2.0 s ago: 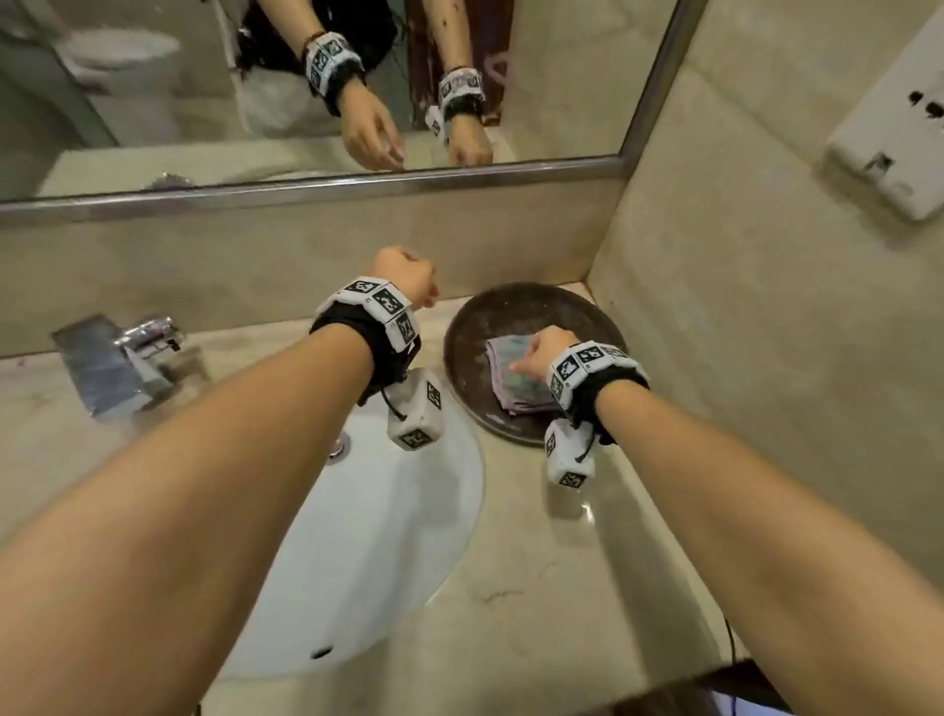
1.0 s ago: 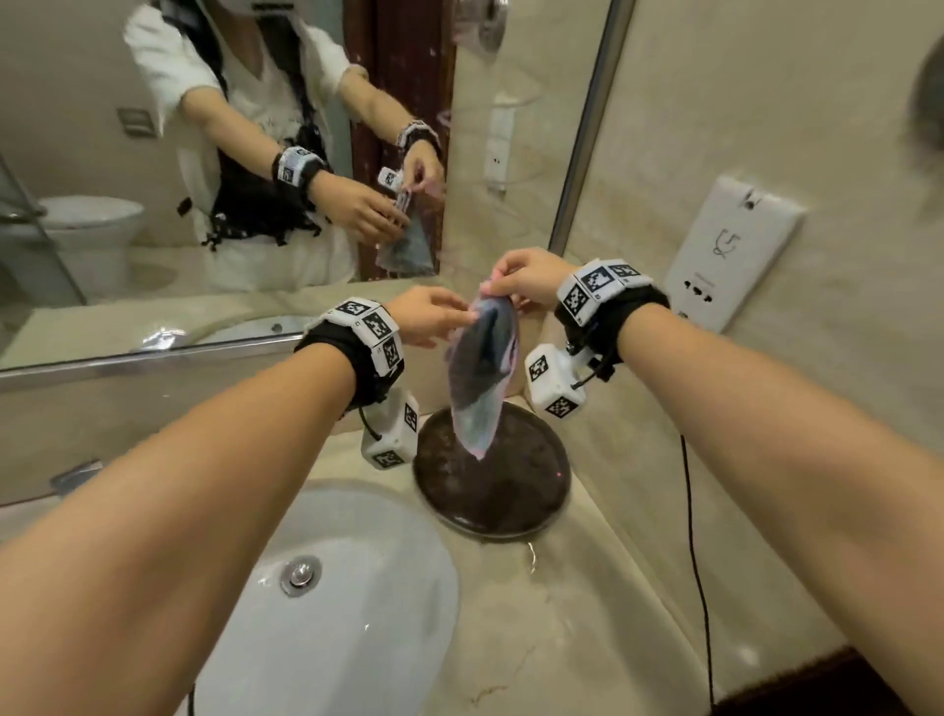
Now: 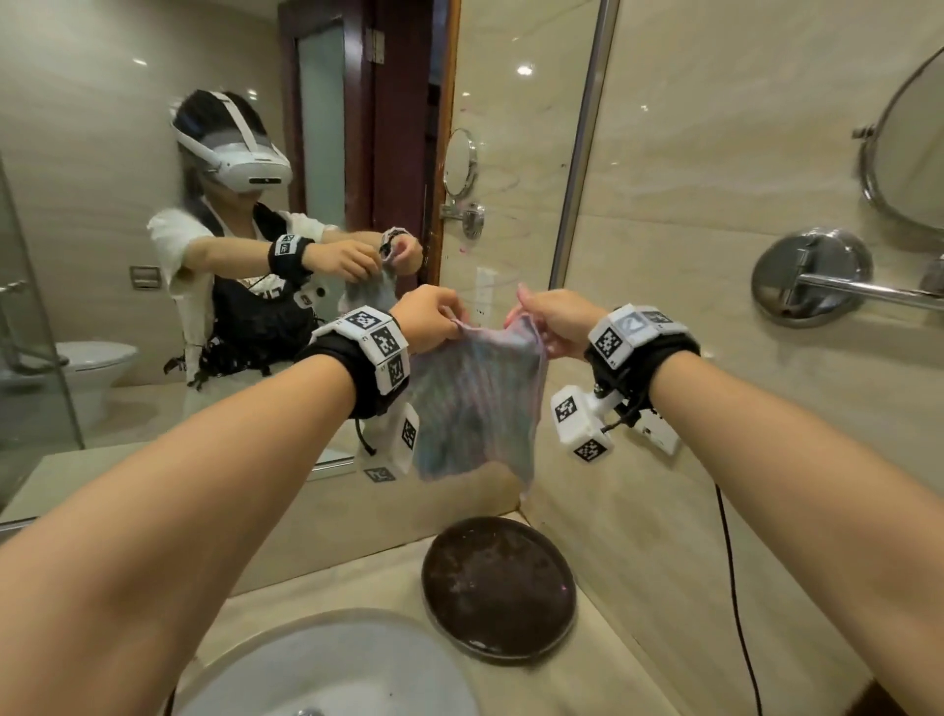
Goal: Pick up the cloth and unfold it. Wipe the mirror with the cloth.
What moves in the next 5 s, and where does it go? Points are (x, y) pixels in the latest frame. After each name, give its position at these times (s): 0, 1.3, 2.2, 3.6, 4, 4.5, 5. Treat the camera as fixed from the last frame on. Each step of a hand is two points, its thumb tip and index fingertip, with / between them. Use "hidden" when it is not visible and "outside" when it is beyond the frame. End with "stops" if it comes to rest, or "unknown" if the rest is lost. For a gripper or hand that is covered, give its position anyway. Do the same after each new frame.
blue and pink cloth: (476, 399) (512, 319) (560, 189) (502, 118) (532, 116) (458, 155) (482, 143)
left hand: (462, 331)/(466, 326) (484, 256)/(493, 259) (414, 135)/(411, 102) (392, 135)/(386, 81) (392, 138)/(387, 83) (385, 173)/(387, 108) (391, 185)/(387, 135)
right hand: (512, 295)/(512, 325) (508, 289)/(519, 294) (576, 125)/(568, 144) (500, 63)/(514, 20) (514, 83)/(524, 49) (432, 137)/(424, 84) (457, 120)/(464, 65)

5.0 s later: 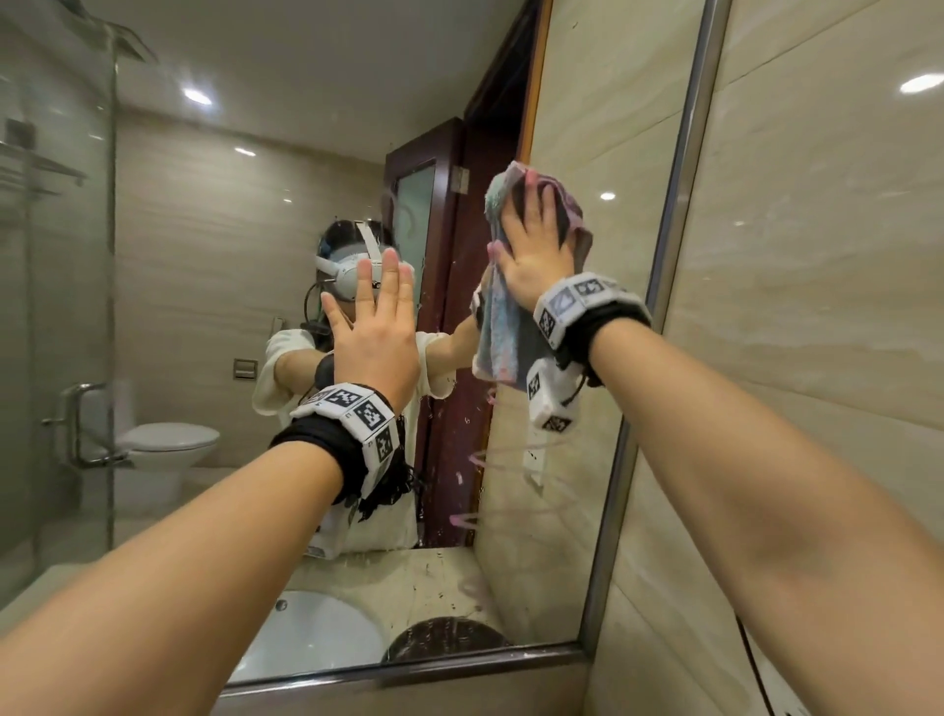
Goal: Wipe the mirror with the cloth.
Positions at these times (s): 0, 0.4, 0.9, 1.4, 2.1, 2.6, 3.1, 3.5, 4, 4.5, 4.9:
blue and pink cloth: (525, 270) (524, 336) (574, 338) (588, 335) (572, 335) (512, 360) (556, 388) (560, 471) (592, 412) (585, 428) (486, 462)
left hand: (402, 319)/(400, 262) (420, 333)/(410, 278) (420, 341)/(410, 287) (418, 337)/(409, 285) (417, 336)/(412, 285) (425, 356)/(420, 307) (418, 433)/(434, 384) (416, 433)/(432, 383) (421, 430)/(434, 383) (425, 429)/(433, 383) (401, 448)/(396, 394)
right hand: (493, 244)/(505, 184) (487, 318)/(500, 261) (567, 289)/(615, 262) (576, 282)/(629, 257) (545, 288)/(591, 253) (467, 343)/(490, 283) (531, 351)/(573, 312) (546, 424)/(598, 403) (580, 363)/(624, 336) (577, 419)/(581, 371) (460, 491)/(436, 431)

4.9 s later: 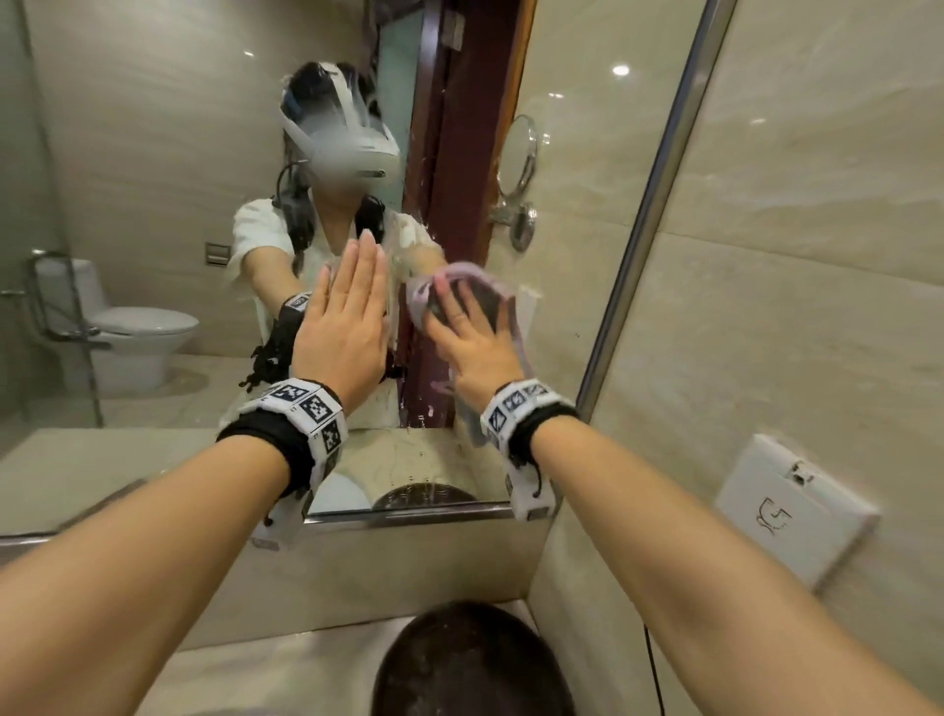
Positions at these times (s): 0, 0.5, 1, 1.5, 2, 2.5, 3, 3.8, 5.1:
blue and pink cloth: (469, 332) (540, 334) (480, 349) (456, 396) (483, 419) (444, 483) (502, 493) (470, 498) (467, 448)
left hand: (382, 309)/(375, 251) (384, 351)/(378, 296) (380, 370)/(371, 315) (337, 410)/(331, 357) (350, 438)/(346, 386) (335, 485)/(335, 421) (363, 489)/(359, 434) (372, 500)/(367, 447) (254, 511)/(243, 450)
right hand: (442, 360)/(418, 297) (532, 300)/(569, 274) (450, 360)/(440, 312) (451, 413)/(424, 370) (442, 430)/(462, 390) (455, 561)/(417, 493) (464, 492)/(507, 483) (446, 513)/(483, 491) (429, 437)/(461, 420)

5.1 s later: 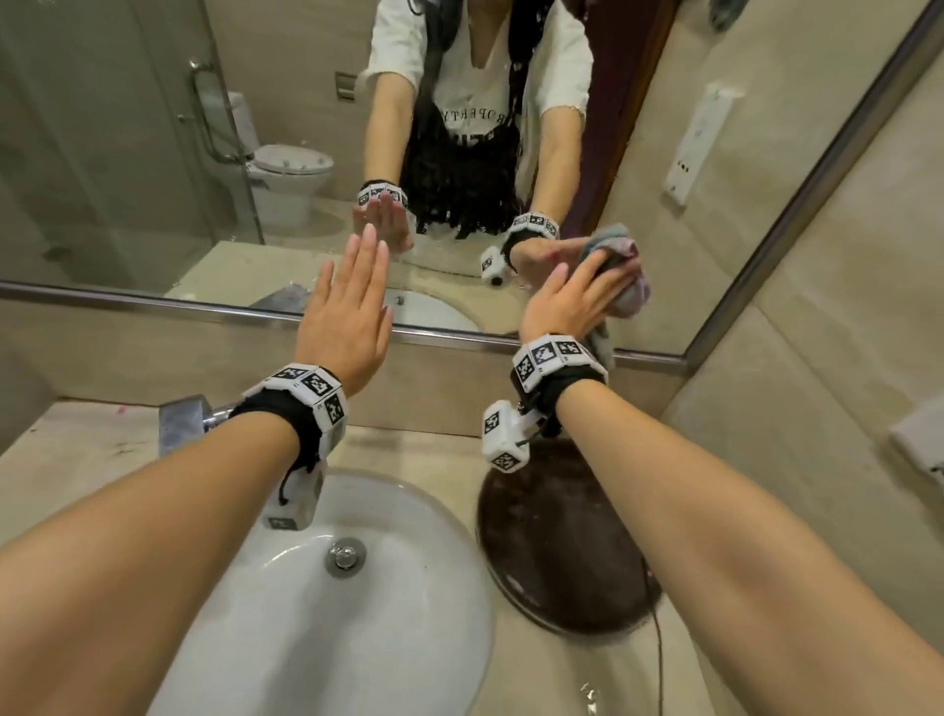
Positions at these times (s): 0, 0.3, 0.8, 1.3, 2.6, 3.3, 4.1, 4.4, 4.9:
blue and pink cloth: (608, 281) (490, 313) (520, 210) (462, 259) (314, 308) (165, 272) outside outside outside
left hand: (388, 307)/(378, 247) (381, 310)/(367, 251) (333, 318)/(315, 262) (286, 278)/(262, 216) (108, 309)/(54, 257) outside outside unknown
right hand: (566, 261)/(604, 249) (479, 363)/(455, 319) (473, 227)/(483, 150) (451, 276)/(422, 231) (333, 322)/(283, 285) (161, 290)/(117, 258) outside outside unknown

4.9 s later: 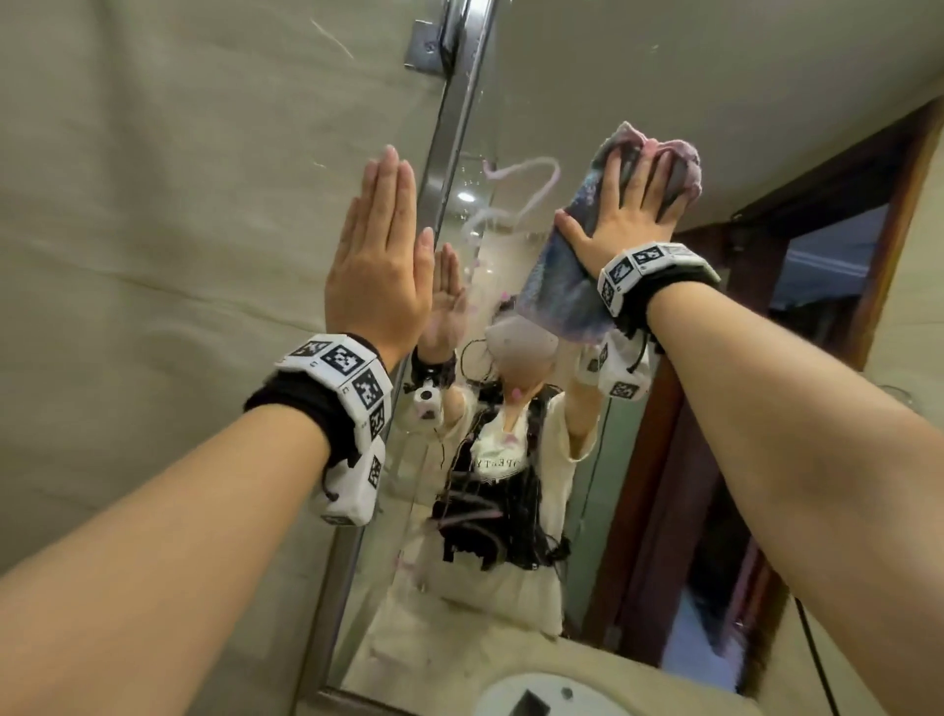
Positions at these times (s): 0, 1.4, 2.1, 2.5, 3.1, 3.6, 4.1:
blue and pink cloth: (608, 233) (508, 248) (519, 278) (478, 250) (598, 314) (545, 375) (544, 372)
left hand: (420, 230)/(395, 167) (397, 354)/(378, 298) (400, 356)/(380, 302) (400, 357)/(381, 301) (407, 359)/(384, 302) (404, 364)/(380, 306) (395, 387)/(364, 309)
right hand: (554, 217)/(613, 156) (475, 236)/(491, 179) (488, 272)/(490, 214) (439, 250)/(451, 188) (556, 309)/(584, 247) (501, 372)/(534, 306) (494, 373)/(529, 304)

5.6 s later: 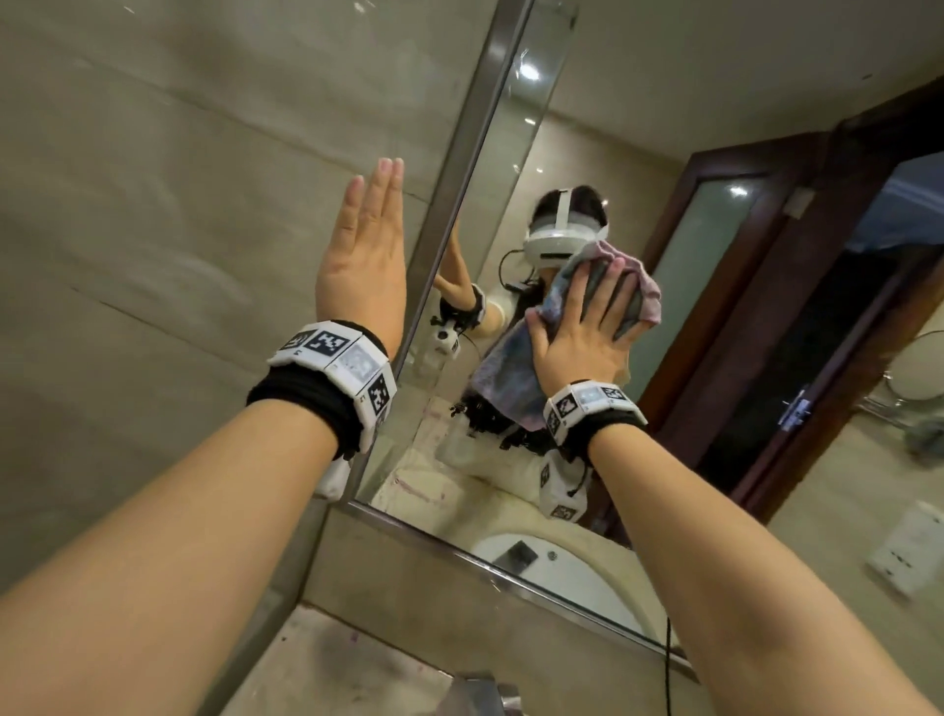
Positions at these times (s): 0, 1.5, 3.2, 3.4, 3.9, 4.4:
blue and pink cloth: (561, 335) (500, 425) (494, 493) (478, 526) (413, 522) (560, 540)
right hand: (532, 312)/(586, 262) (464, 422)/(502, 371) (485, 504)/(470, 457) (473, 538)/(452, 492) (415, 548)/(389, 507) (553, 553)/(529, 516)

